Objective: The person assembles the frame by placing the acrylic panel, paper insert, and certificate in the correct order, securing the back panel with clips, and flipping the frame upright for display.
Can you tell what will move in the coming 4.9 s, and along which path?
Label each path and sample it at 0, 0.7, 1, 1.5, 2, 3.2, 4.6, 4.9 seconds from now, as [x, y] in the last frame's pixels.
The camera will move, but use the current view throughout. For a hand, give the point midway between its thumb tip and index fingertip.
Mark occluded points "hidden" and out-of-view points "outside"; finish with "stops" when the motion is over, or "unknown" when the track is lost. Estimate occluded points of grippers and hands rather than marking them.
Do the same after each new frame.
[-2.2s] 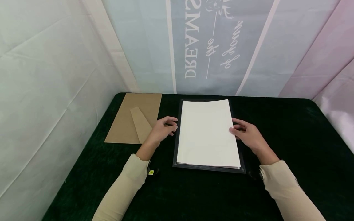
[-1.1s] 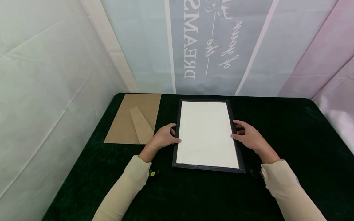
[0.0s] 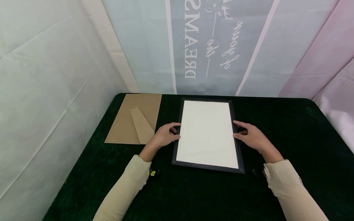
brown back panel with stand: [137, 118] [137, 118] [137, 118] [136, 119] [135, 119] [136, 117] [152, 113] [160, 112]
left hand: [183, 131] [130, 113] [116, 122] [118, 127] [117, 131] [111, 120] [125, 113] [133, 112]

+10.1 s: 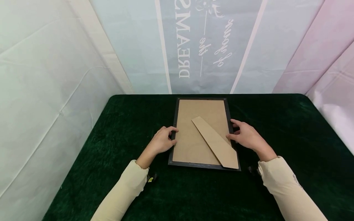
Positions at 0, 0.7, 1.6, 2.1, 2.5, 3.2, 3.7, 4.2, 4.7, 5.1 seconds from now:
left hand: [180, 136] [179, 136] [226, 162] [226, 144] [216, 118] [214, 113] [214, 113] [214, 115] [213, 115] [213, 118]
right hand: [233, 128] [232, 129] [232, 127] [233, 129] [232, 136] [231, 138] [231, 139] stops

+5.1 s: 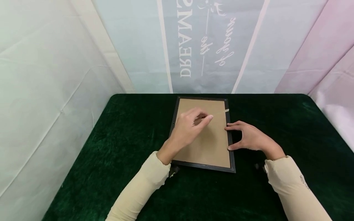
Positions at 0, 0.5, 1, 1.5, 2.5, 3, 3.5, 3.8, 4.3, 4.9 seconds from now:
left hand: [214, 118] [213, 114] [213, 113] [222, 149] [222, 168] [224, 165] [176, 135] [175, 137] [176, 139] [177, 142]
right hand: [230, 139] [232, 136] [233, 136] [240, 128] [237, 127] [236, 128] [235, 129] [234, 131] [234, 122] [231, 115]

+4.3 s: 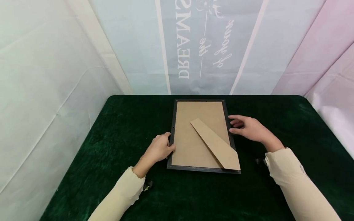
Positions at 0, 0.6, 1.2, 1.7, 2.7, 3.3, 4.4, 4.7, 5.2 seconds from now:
left hand: [175, 140] [176, 143] [176, 143] [175, 144] [175, 143] [176, 143] [176, 144] [176, 143] [189, 159]
right hand: [233, 123] [229, 116] [228, 116] [225, 112] [212, 107] [212, 107] [229, 125] [231, 134] [231, 137]

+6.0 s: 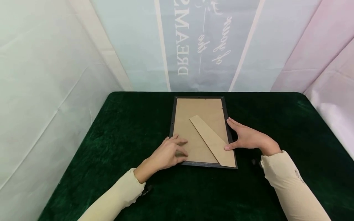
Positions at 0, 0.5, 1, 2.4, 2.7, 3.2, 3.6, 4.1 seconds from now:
left hand: [190, 160] [190, 159] [190, 159] [175, 143] [174, 147] [175, 147] [175, 147] [178, 118]

